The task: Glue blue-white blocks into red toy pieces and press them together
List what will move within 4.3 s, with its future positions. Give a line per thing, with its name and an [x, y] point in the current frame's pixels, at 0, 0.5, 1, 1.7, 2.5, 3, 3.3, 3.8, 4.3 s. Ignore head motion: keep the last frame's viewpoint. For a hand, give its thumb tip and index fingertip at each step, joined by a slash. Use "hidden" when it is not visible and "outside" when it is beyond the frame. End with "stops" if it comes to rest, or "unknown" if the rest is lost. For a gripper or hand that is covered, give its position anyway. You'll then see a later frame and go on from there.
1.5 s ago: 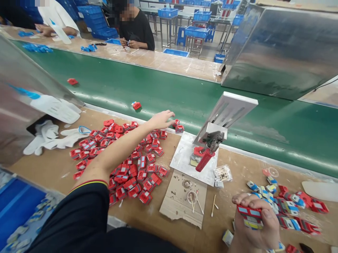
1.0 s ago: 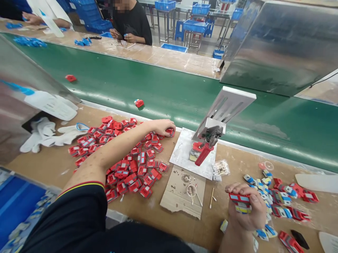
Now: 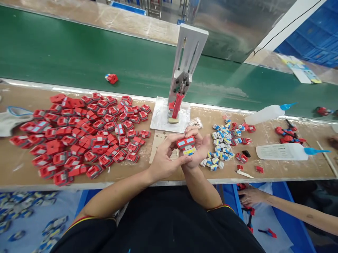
red toy piece with blue-white block: [186, 145] [143, 98] [166, 94] [160, 98] [162, 103] [163, 104] [168, 105] [174, 107] [175, 108]
red toy piece with blue-white block: [172, 107] [172, 107] [172, 107] [172, 107] [185, 124] [205, 97] [228, 105] stops
red press lever: [177, 106] [177, 106] [179, 107] [203, 21] [203, 21] [203, 21] [203, 21] [203, 19] [183, 104]
left hand: [192, 158]/[185, 136] [151, 103]/[143, 95] [171, 95]/[165, 90] [163, 96]/[159, 96] [165, 108]/[160, 100] [168, 111]/[163, 99] [170, 112]/[169, 100] [173, 114]/[174, 103] [174, 114]/[176, 104]
right hand: [209, 134]/[185, 140] [175, 129]/[174, 119] [175, 129]/[173, 122] [194, 93]/[193, 91] [184, 135]/[189, 141] [203, 98]/[203, 97] [203, 97]/[203, 90] [186, 48]/[193, 9] [183, 107]/[176, 97]

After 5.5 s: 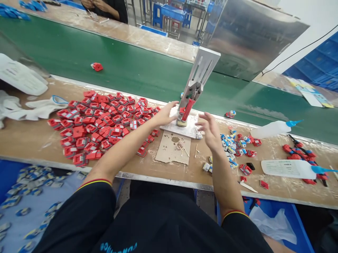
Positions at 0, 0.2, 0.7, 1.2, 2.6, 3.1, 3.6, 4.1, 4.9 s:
red toy piece: hidden hidden [139, 105] [165, 129] [176, 140] [176, 141] [175, 139] [170, 132] [172, 136]
cotton swab: [185, 150] [185, 150] [184, 149] [183, 148] [187, 135] [185, 136] [185, 136] [183, 143] [188, 139]
left hand: [175, 118]/[179, 104] [145, 116]/[154, 108] [147, 109]/[139, 99] [170, 128]/[166, 124] [178, 148]/[177, 136] [179, 148]/[178, 137] [178, 146]/[178, 136] [174, 138]/[170, 130] [176, 142]/[174, 135]
right hand: [203, 122]/[201, 113] [199, 144]/[199, 139] [179, 149]/[177, 150] [185, 142]/[184, 145] [192, 134]/[193, 137] [188, 135]/[189, 139] [188, 136]/[190, 138] [183, 142]/[182, 146] [192, 137]/[193, 142]

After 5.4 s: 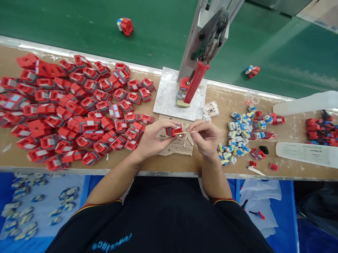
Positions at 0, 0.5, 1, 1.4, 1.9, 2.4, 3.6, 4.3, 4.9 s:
red toy piece with blue-white block: [184, 85] [184, 85] [184, 85] [184, 85] [184, 85] [184, 85] [184, 85] [184, 85] [222, 99]
red toy piece: [174, 131] [172, 130] [160, 123] [164, 124] [173, 133] [171, 133] [170, 64] [171, 70] [158, 68]
blue-white block: hidden hidden [240, 127] [232, 123] [189, 134] [181, 135] hidden hidden hidden
cotton swab: [185, 133] [189, 130] [189, 140] stops
left hand: [178, 136]/[177, 129] [177, 135]/[176, 129] [169, 133]/[163, 118] [167, 133]/[165, 113] [177, 147]/[173, 130] [174, 138]/[172, 140] [182, 64]/[167, 58] [177, 73]/[168, 64] [169, 72]/[153, 65]
right hand: [190, 131]/[192, 134] [200, 129]/[200, 134] [227, 124]/[222, 118] [226, 123]/[224, 116] [186, 138]/[184, 126] [176, 141]/[179, 131] [185, 116]/[177, 104] outside/[255, 9] [224, 103]/[219, 103]

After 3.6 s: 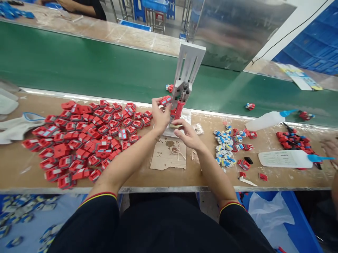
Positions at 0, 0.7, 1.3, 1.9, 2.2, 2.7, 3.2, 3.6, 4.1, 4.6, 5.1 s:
red toy piece with blue-white block: [174, 113] [174, 113] [200, 120] [221, 131] [222, 127] [199, 105] [204, 102] stops
red press lever: [179, 112] [201, 40] [201, 40] [201, 40] [201, 40] [201, 40] [202, 36] [187, 107] [183, 109] [179, 113] [179, 111]
red toy piece: [164, 101] [165, 105] [157, 104] [166, 110] [167, 112] [171, 113] [176, 112] stops
left hand: [171, 101]/[162, 98] [169, 106]/[163, 101] [163, 106]/[153, 103] [170, 115]/[160, 108] [171, 119]/[162, 109] [174, 120]/[170, 109] [175, 120]/[175, 109] [176, 118]/[176, 109] [176, 119]/[176, 109] [175, 119]/[177, 111] [148, 117]/[153, 108]
right hand: [174, 131]/[169, 125] [199, 80]/[198, 81] [200, 122]/[200, 123] [225, 129]/[205, 123] [226, 122]/[211, 116] [199, 106]/[198, 100] [184, 62]/[196, 25] [180, 105]/[181, 81] [182, 99]/[187, 102] [171, 117]/[173, 115] [193, 145]/[191, 142]

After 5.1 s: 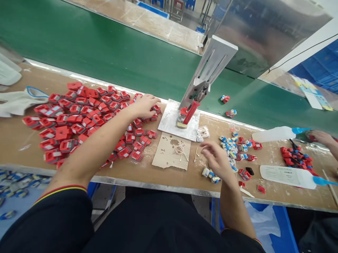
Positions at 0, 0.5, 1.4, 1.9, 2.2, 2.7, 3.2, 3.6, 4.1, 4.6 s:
red toy piece: [156, 109] [157, 109] [153, 103] [169, 138] [166, 135] [166, 133] [173, 145] stops
cotton swab: [185, 155] [183, 155] [183, 149] [187, 147] [188, 148] [194, 143] [184, 142] stops
left hand: [156, 112]/[162, 103] [153, 114]/[160, 109] [152, 99]/[154, 98] [175, 144]/[168, 132] [172, 140]/[165, 133] [172, 139]/[170, 129] [179, 152]/[174, 144] stops
right hand: [200, 149]/[198, 145] [181, 151]/[179, 153] [179, 146]/[180, 150] [187, 145]/[189, 150] [187, 144]/[189, 149] [200, 139]/[201, 147] [191, 138]/[191, 145] [187, 139]/[186, 144] [186, 140]/[186, 147] [189, 141]/[188, 148]

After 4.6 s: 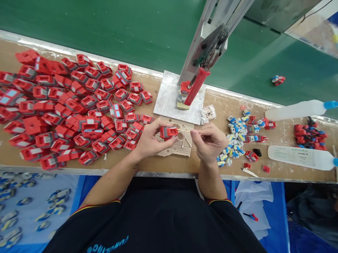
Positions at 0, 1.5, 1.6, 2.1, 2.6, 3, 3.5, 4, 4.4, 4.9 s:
red toy piece: [169, 132] [173, 129] [173, 129] [172, 129] [171, 129] [167, 124] [163, 119] [176, 136] [175, 137] [173, 136]
blue-white block: hidden hidden hidden hidden hidden hidden [235, 128] [202, 142] [198, 141] [185, 140]
cotton swab: [185, 131] [186, 131] [184, 131] [183, 131] [187, 130] [186, 136] [193, 141] hidden hidden hidden
left hand: [179, 139]/[172, 128] [181, 137]/[176, 124] [182, 138]/[177, 124] [181, 137]/[177, 125] [179, 136]/[175, 124] [174, 129]/[170, 118] [170, 125]/[165, 112] [176, 149]/[176, 128] [177, 149]/[175, 130] [172, 141]/[181, 129]
right hand: [192, 129]/[191, 136] [193, 127]/[192, 133] [190, 128]/[189, 133] [187, 129]/[187, 134] [195, 127]/[194, 134] [182, 138]/[182, 138] [232, 131]/[232, 124] [195, 151]/[206, 137] [194, 149]/[198, 136] [183, 148]/[183, 137]

